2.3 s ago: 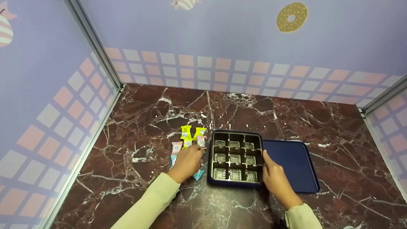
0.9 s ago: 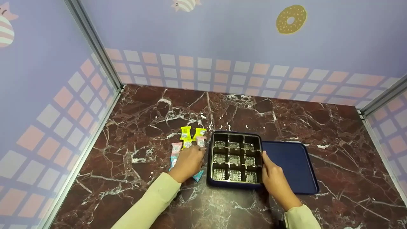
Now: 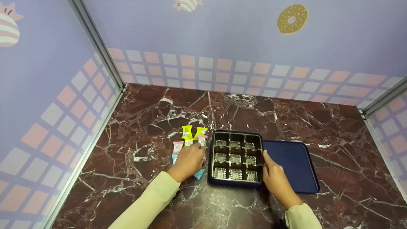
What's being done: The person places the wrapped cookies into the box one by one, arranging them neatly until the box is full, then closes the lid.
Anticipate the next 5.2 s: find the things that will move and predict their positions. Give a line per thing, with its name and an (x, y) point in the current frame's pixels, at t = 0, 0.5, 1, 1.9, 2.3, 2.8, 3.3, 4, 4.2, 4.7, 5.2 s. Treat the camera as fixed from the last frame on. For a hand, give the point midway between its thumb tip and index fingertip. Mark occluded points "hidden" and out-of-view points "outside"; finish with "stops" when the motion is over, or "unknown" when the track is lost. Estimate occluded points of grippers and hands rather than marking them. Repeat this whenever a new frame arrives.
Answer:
pink wrapped cookie: hidden hidden hidden (209, 154) (211, 154) (214, 154) (216, 155) (219, 155) (221, 154) hidden hidden
left hand: (201, 153) (203, 153) (203, 152) (207, 150) (209, 151) (211, 151) (214, 150) (218, 150) (219, 151) stops

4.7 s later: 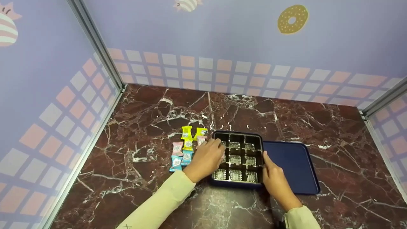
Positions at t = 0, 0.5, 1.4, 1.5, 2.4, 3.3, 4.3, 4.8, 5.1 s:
left hand: (221, 152) (222, 151) (219, 150) (217, 149) (208, 142) (204, 140) (201, 140) stops

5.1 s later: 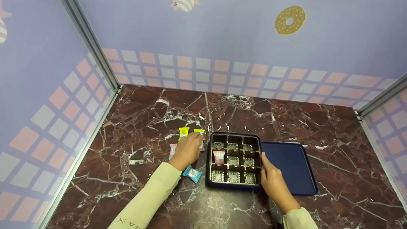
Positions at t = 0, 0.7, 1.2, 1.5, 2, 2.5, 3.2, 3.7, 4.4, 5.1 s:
pink wrapped cookie: (201, 145) (201, 145) (201, 145) (201, 145) (201, 145) (202, 145) (203, 144) (204, 143) (211, 144) (221, 148)
left hand: (197, 141) (197, 140) (197, 140) (197, 140) (198, 140) (199, 140) (201, 138) (202, 138) (209, 140) (218, 142)

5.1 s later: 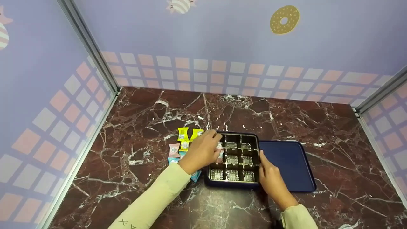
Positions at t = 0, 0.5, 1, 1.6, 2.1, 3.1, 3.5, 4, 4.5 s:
pink wrapped cookie: (219, 146) (223, 148) (226, 151) (229, 152) (231, 155) stops
left hand: (217, 141) (222, 143) (224, 146) (227, 148) (230, 151) (234, 154) (234, 154) (232, 153) (228, 153)

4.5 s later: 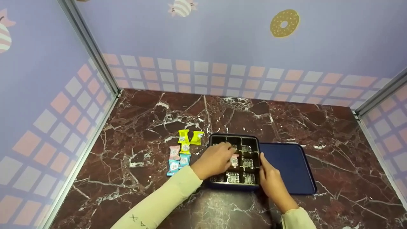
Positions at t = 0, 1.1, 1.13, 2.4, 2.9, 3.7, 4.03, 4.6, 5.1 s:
left hand: (229, 155) (223, 153) (223, 153) (209, 147) (199, 147) (184, 146) (177, 148) stops

